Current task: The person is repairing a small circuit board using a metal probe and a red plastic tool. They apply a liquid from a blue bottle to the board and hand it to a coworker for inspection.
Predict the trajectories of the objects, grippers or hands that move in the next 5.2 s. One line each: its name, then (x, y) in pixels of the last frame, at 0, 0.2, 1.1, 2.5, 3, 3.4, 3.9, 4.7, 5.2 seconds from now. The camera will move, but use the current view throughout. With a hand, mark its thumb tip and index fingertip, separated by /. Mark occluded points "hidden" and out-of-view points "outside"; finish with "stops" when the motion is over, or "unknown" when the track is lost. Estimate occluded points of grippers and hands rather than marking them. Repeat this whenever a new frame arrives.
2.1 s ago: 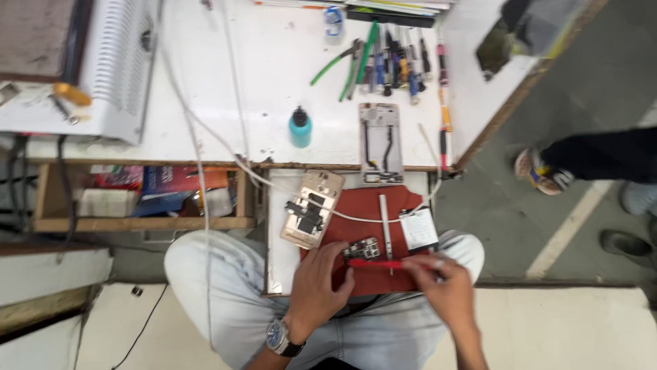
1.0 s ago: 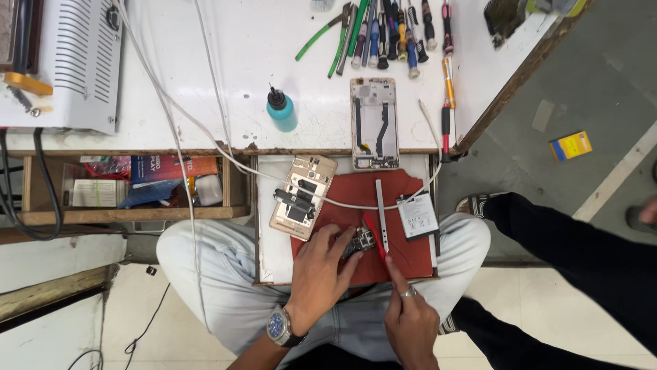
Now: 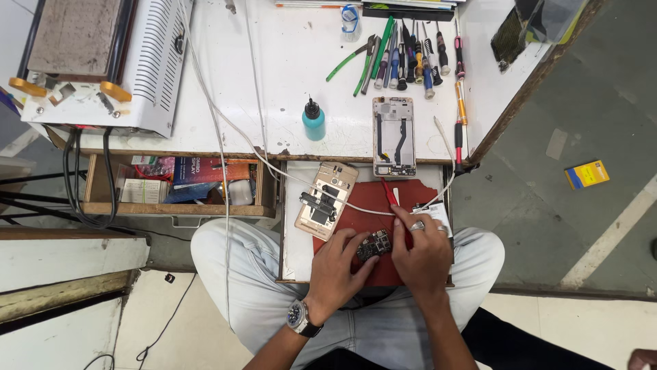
red plastic brush: (395, 208) (390, 207) (384, 209) (384, 209) (384, 209) (384, 209) (384, 209) (390, 211) (410, 261)
blue squeeze bottle with black nozzle: (313, 121) (313, 121) (427, 267) (415, 285) (415, 285) (423, 282) (325, 135) (321, 124) (321, 124)
right hand: (399, 222)/(395, 208) (396, 218)/(395, 203) (412, 267)/(438, 248) (399, 281)/(413, 265) (401, 281)/(413, 265) (410, 278)/(430, 263) (320, 148)/(330, 117) (386, 209)/(392, 184) (412, 268)/(409, 245)

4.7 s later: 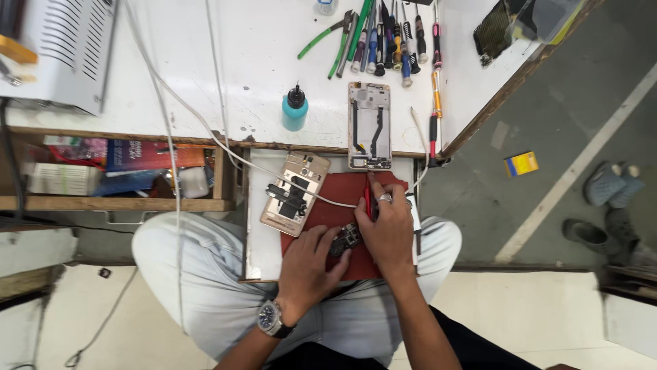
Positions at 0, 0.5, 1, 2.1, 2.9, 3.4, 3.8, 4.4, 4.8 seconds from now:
small circuit board: (345, 238) (348, 231) (349, 230) (336, 236) (355, 232) (356, 232) (355, 231) (361, 228) (366, 230)
red plastic brush: (370, 202) (388, 253) (370, 242) (350, 232) (363, 259) (362, 263) (368, 252) (385, 240) (403, 214)
left hand: (347, 253)/(337, 227) (349, 250)/(340, 224) (350, 249)/(341, 223) (337, 241)/(330, 220) (351, 248)/(341, 222) (351, 247)/(340, 222) (350, 246)/(340, 221) (351, 246)/(340, 218) (336, 245)/(328, 220)
right hand: (365, 200)/(372, 174) (391, 260)/(388, 237) (370, 257)/(369, 231) (374, 261)/(378, 233) (363, 273)/(364, 246) (362, 280)/(364, 248) (367, 265)/(371, 237) (391, 246)/(396, 221) (402, 236)/(410, 214)

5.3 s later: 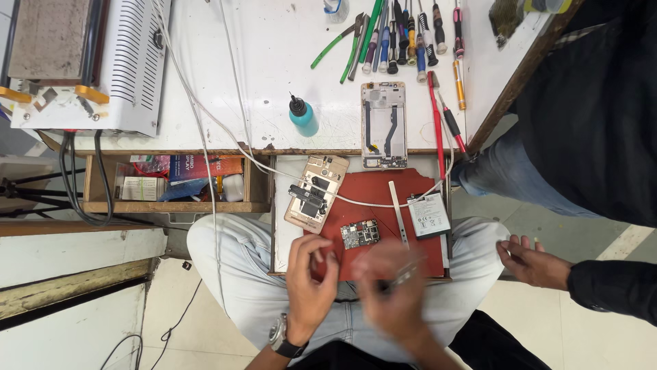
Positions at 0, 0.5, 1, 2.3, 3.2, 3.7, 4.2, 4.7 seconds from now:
small circuit board: (360, 234) (360, 234) (360, 234) (360, 234) (360, 234) (377, 231) (367, 228) (366, 235)
left hand: (333, 258)/(328, 241) (334, 269)/(322, 237) (338, 233)/(340, 219) (322, 265)/(308, 235) (332, 250)/(317, 225) (356, 244)/(352, 246) (354, 243)/(349, 246) (356, 254)/(352, 257)
right hand: (358, 265)/(363, 264) (330, 283)/(333, 280) (453, 250)/(452, 256) (313, 281)/(324, 288) (341, 274)/(352, 284) (352, 262)/(357, 268) (375, 263)/(377, 245) (370, 255)/(371, 240)

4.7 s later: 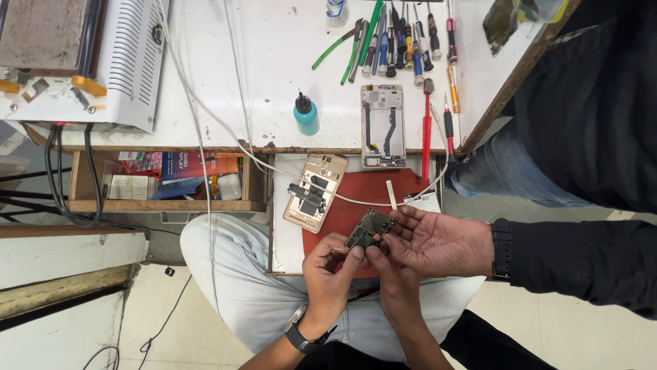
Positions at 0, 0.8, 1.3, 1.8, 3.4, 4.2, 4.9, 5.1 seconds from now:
small circuit board: (369, 230) (370, 241) (344, 257) (350, 242) hidden (351, 222) (357, 225) (357, 228)
red plastic brush: (426, 131) (426, 131) (426, 131) (426, 131) (414, 177) (375, 245) (377, 260) (374, 269)
left hand: (359, 248)/(355, 252) (357, 255)/(356, 243) (343, 257)/(336, 262) (347, 245)/(337, 232) (364, 218)/(362, 205) (347, 263)/(349, 249) (345, 233)/(349, 209) (340, 240)/(348, 209)
right hand: (371, 251)/(372, 238) (370, 258)/(371, 245) (353, 278)/(353, 267) (408, 181)/(431, 159) (446, 181)/(442, 181) (396, 284)/(396, 278) (378, 275)/(372, 251) (376, 283)/(371, 257)

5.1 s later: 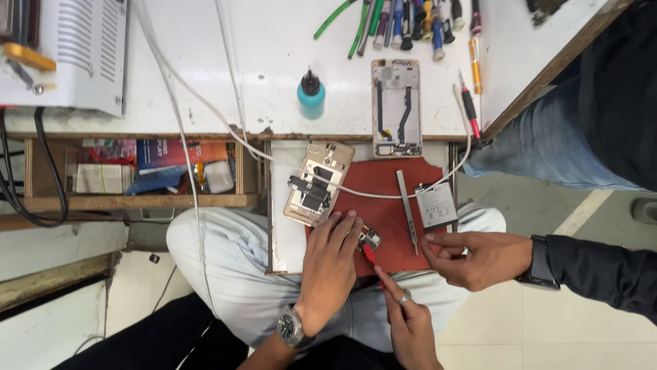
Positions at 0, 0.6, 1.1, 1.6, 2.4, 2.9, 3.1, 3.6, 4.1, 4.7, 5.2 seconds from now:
red plastic brush: (380, 274) (386, 276) (389, 271) (377, 263) (386, 182) (387, 187) stops
blue squeeze bottle with black nozzle: (311, 96) (311, 96) (311, 96) (311, 96) (311, 96) (340, 104) (384, 223) (397, 283) (397, 281) (418, 261) (394, 196)
left hand: (346, 251)/(355, 217) (343, 259)/(356, 219) (362, 256)/(347, 228) (360, 250)/(347, 228) (361, 252)/(349, 229) (363, 247)/(347, 230) (362, 249)/(345, 228) (358, 252)/(341, 234) (358, 252)/(342, 233) (347, 263)/(365, 228) (349, 265)/(364, 229)
right hand: (383, 291)/(377, 262) (391, 292)/(384, 266) (389, 290)/(387, 261) (381, 286)/(377, 255) (368, 211)/(377, 175) (324, 118)/(342, 76) (375, 236)/(394, 192) (382, 280)/(398, 262) (383, 279)/(397, 262) (403, 267)/(432, 252) (372, 207)/(409, 183)

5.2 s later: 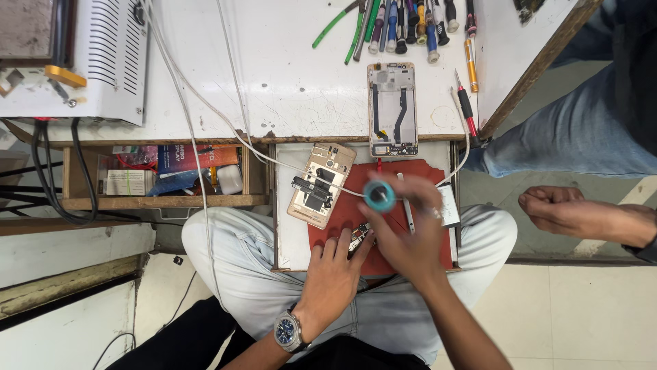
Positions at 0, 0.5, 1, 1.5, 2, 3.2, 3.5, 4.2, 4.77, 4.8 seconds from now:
red plastic brush: (380, 175) (380, 175) (380, 175) (380, 175) (380, 175) (380, 175) (379, 195) (390, 253) stops
blue squeeze bottle with black nozzle: (379, 195) (284, 87) (448, 222) stops
left hand: (352, 266)/(366, 231) (348, 265)/(366, 231) (350, 268)/(366, 235) (350, 267)/(365, 236) (353, 265)/(365, 233) (357, 256)/(355, 235) (356, 255)/(348, 233) stops
right hand: (366, 208)/(399, 184) (280, 106)/(286, 60) (330, 132)/(294, 121) (414, 198)/(420, 188) (423, 210)/(427, 207) (392, 209)/(399, 196) (385, 200)/(388, 176) (410, 270)/(407, 247) (402, 273)/(400, 251) (403, 272)/(402, 250)

